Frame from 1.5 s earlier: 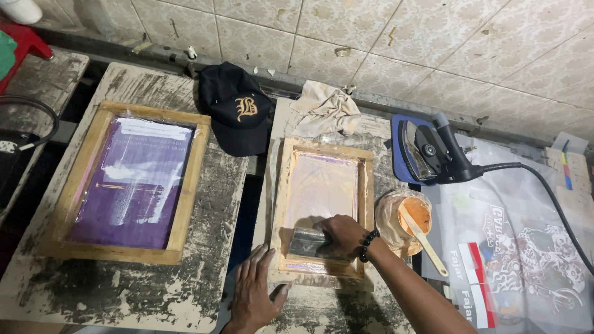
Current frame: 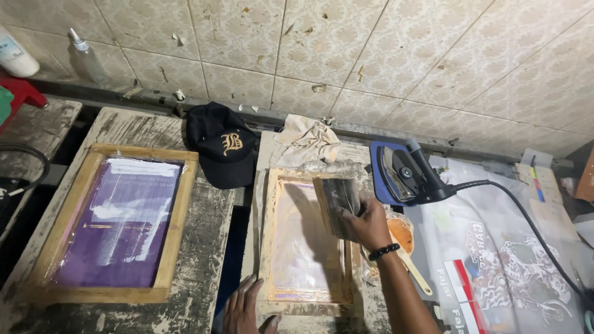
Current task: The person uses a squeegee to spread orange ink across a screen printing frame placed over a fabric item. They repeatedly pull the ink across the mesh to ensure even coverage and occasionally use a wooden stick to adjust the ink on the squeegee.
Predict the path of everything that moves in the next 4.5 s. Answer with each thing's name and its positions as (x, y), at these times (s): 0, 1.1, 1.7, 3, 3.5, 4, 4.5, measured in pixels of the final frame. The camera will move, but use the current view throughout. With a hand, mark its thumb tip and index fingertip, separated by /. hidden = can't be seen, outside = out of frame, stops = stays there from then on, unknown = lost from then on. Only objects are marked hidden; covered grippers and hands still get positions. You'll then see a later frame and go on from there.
dark squeegee with ink-stained blade: (338, 206) (312, 257) (322, 263) (297, 296) (278, 297) (273, 290) (292, 279)
flat wooden ink stick: (409, 263) (411, 256) (402, 318) (365, 232) (322, 231) (326, 241) (388, 255)
left hand: (280, 312)/(262, 279) (293, 247)/(277, 241) (302, 250)/(285, 238) (278, 280)/(264, 266) (259, 282)/(247, 270) (251, 270)/(239, 260) (291, 287)/(278, 273)
right hand: (340, 211)/(341, 200) (403, 274)/(424, 259) (437, 326)/(424, 322) (389, 252)/(387, 239) (333, 253)/(331, 260) (337, 279)/(333, 266) (407, 293)/(401, 273)

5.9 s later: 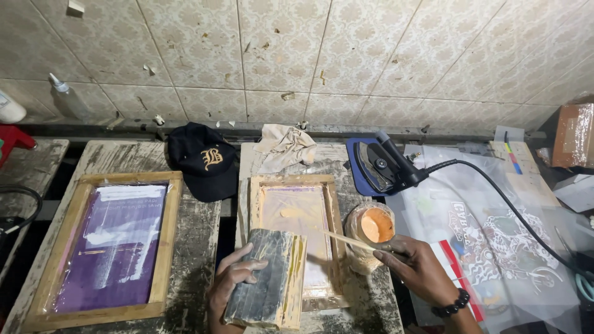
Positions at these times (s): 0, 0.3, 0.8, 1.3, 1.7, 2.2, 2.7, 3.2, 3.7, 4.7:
dark squeegee with ink-stained blade: (266, 279) (247, 283) (246, 286) (240, 282) (240, 280) (237, 283) (234, 280) (230, 282) (230, 285) (240, 291)
flat wooden ink stick: (360, 244) (320, 233) (302, 225) (309, 227) (321, 226) (309, 225) (311, 227) (307, 226) (281, 236) (312, 259)
left hand: (248, 283)/(253, 277) (226, 292)/(232, 285) (214, 287)/(229, 288) (205, 281)/(223, 283) (219, 283)/(224, 278) (214, 287)/(218, 280) (215, 291)/(218, 278) (196, 286)/(214, 282) (200, 298)/(213, 286) (221, 304)/(224, 291)
right hand: (378, 255)/(369, 252) (340, 249)/(334, 257) (315, 238)/(313, 242) (317, 244)/(318, 250) (327, 254)/(324, 250) (315, 255)/(312, 241) (332, 255)/(326, 239) (316, 247)/(318, 232) (306, 266)/(290, 243) (338, 290)/(323, 262)

